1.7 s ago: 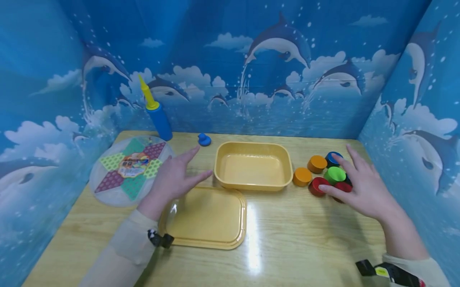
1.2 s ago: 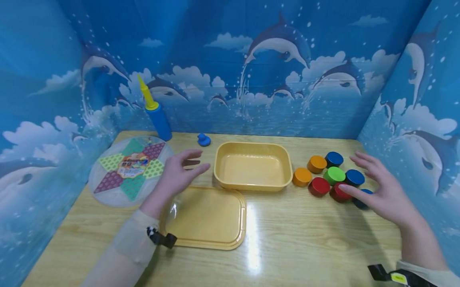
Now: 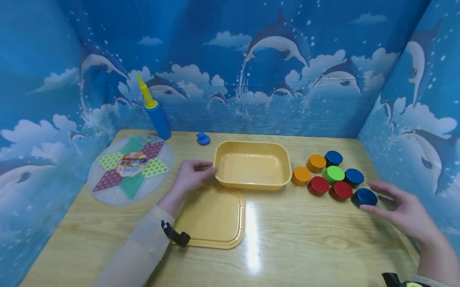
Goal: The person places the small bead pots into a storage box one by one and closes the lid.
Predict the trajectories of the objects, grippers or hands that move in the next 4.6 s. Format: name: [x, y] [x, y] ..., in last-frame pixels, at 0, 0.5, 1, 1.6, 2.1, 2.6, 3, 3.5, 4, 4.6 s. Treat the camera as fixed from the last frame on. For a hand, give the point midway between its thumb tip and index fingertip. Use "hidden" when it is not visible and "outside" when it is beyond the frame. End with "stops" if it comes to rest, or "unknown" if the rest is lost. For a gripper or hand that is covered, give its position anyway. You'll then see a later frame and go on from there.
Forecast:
blue bead pot: [364, 199] [365, 199] [364, 199] [364, 192] [341, 178] [317, 166] [302, 160] [281, 157] [265, 155] [249, 154]
right hand: [363, 193] [362, 192] [362, 194] [359, 189] [339, 175] [316, 165] [300, 158] [279, 154] [262, 154] [246, 153]

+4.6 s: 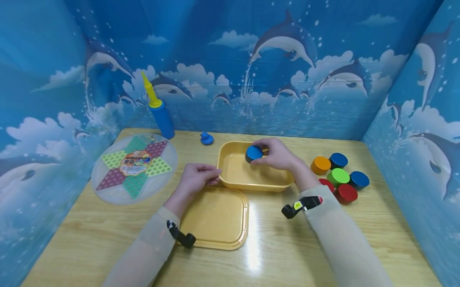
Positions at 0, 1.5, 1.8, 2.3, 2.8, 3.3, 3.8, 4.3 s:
blue bead pot: [254, 155] [232, 158] stops
right hand: [250, 154] [228, 157] [228, 158] [236, 154] [250, 150] [276, 151] [302, 158] [317, 171]

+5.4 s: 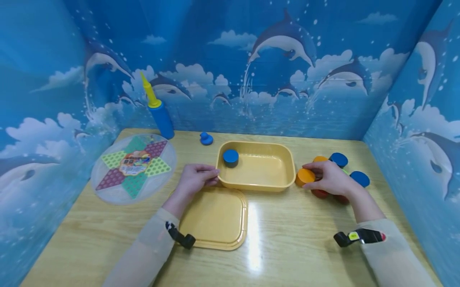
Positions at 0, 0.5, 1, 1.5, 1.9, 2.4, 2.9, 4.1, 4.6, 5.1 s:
orange bead pot: [305, 178] [306, 174] [306, 161] [287, 152] [271, 151] [256, 156] [249, 158] stops
right hand: [301, 177] [304, 173] [304, 160] [284, 151] [267, 150] [252, 155] [246, 157] [248, 154] [262, 152] [290, 156]

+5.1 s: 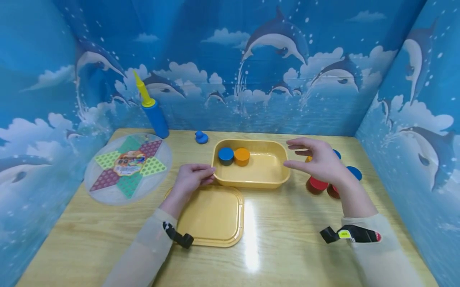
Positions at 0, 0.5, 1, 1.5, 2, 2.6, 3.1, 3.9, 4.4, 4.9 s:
red bead pot: [334, 192] [334, 192] [334, 192] [334, 192] [337, 188] [339, 189] [336, 178] [297, 156] [278, 151] [268, 153]
right hand: [285, 152] [311, 159] [334, 170] [340, 182] [338, 186] [339, 186] [337, 174] [298, 152] [277, 149] [266, 152]

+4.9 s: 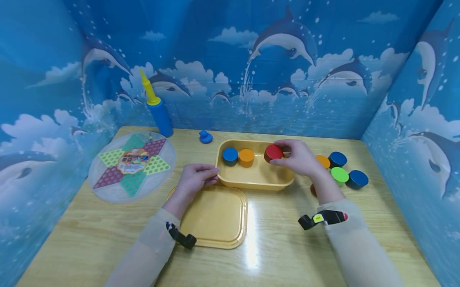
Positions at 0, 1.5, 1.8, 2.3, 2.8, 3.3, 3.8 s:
red bead pot: [274, 155] [262, 158] stops
red bead pot: [314, 190] [314, 190] [314, 190] [314, 190] [314, 190] [314, 190] [324, 188]
right hand: [271, 153] [262, 155] [268, 154] [287, 154] [309, 163] [322, 176] [320, 183]

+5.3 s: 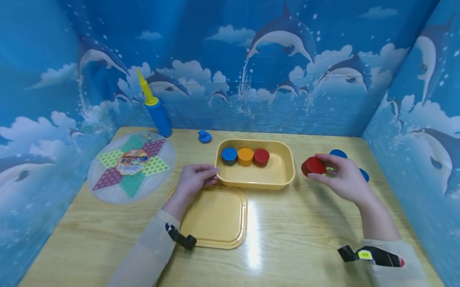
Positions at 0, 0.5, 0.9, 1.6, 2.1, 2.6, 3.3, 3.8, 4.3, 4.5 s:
red bead pot: [313, 167] [300, 159] [290, 155] [280, 155] [279, 158] stops
green bead pot: [331, 171] [331, 171] [331, 171] [331, 171] [331, 171] [331, 171] [331, 171] [331, 171] [337, 179] [336, 180]
right hand: [311, 164] [298, 155] [288, 153] [277, 155] [275, 159] [272, 159] [286, 153] [331, 164] [331, 175] [329, 179]

